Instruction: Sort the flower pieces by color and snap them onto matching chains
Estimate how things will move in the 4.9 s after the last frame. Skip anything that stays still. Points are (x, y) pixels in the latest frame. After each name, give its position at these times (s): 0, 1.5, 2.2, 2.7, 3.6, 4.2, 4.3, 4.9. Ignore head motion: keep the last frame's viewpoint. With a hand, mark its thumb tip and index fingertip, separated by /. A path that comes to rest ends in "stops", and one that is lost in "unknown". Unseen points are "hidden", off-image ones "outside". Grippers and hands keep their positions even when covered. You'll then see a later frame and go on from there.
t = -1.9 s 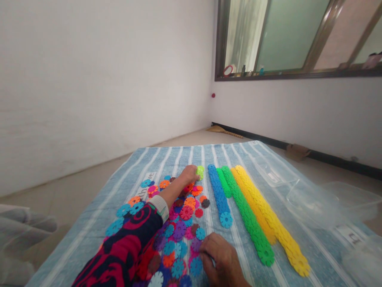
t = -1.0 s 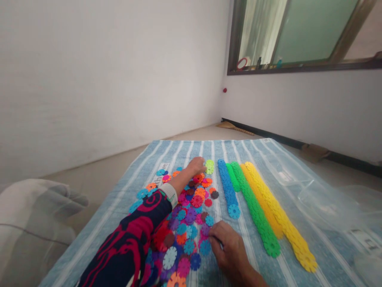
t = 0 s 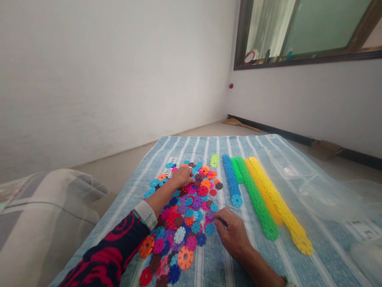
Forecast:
light blue flower piece: (214, 207) (214, 207) (214, 207) (214, 208) (216, 204) (215, 206) (215, 206) (218, 200)
left hand: (192, 181)/(191, 182) (188, 207)/(188, 203) (188, 208)/(188, 205) (209, 211)/(211, 208) (210, 206)/(213, 208) (210, 209)/(213, 211) (210, 209)/(213, 212) (215, 202)/(218, 203)

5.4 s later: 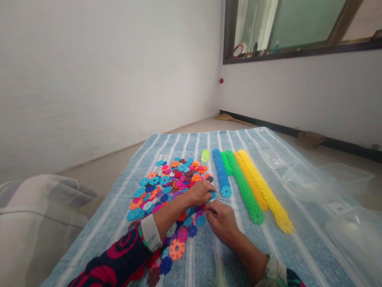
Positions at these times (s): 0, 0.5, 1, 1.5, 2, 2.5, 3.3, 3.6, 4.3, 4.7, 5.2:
light blue flower piece: (213, 195) (211, 194) (211, 193) (212, 192) (212, 193) (212, 193) (212, 150) stops
left hand: (210, 196)/(213, 199) (207, 197)/(212, 193) (208, 197)/(210, 196) (208, 198)/(211, 195) (209, 198)/(212, 194) (212, 201)/(211, 195) (208, 154)/(210, 153) (209, 154)/(210, 154) (208, 154)/(210, 154) (208, 154)/(212, 154) (209, 155)/(213, 153)

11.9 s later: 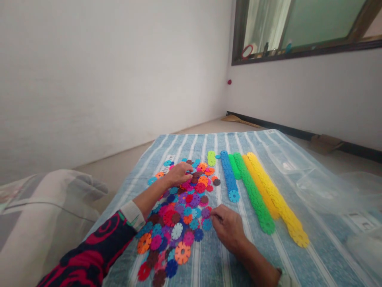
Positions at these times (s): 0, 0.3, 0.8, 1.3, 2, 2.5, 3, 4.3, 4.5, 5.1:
light blue flower piece: (207, 225) (207, 225) (207, 225) (207, 225) (207, 225) (207, 227) (213, 161) (218, 153) stops
left hand: (190, 176)/(193, 175) (185, 190)/(186, 190) (189, 211)/(187, 208) (188, 214)/(189, 214) (205, 229)/(213, 218) (205, 229)/(206, 228) (212, 161)/(213, 161) (216, 157)/(220, 153) unknown

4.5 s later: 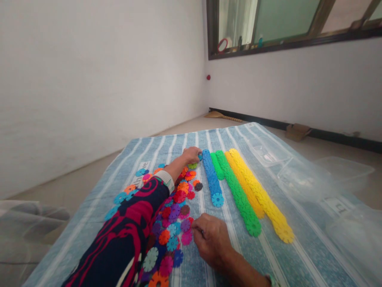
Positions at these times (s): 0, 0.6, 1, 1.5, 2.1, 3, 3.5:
right hand: (196, 229)/(194, 235) (197, 229)/(193, 234) (197, 230)/(193, 234) (198, 230)/(193, 236) (200, 231)/(194, 234) (198, 230)/(194, 232) (181, 238)/(183, 227)

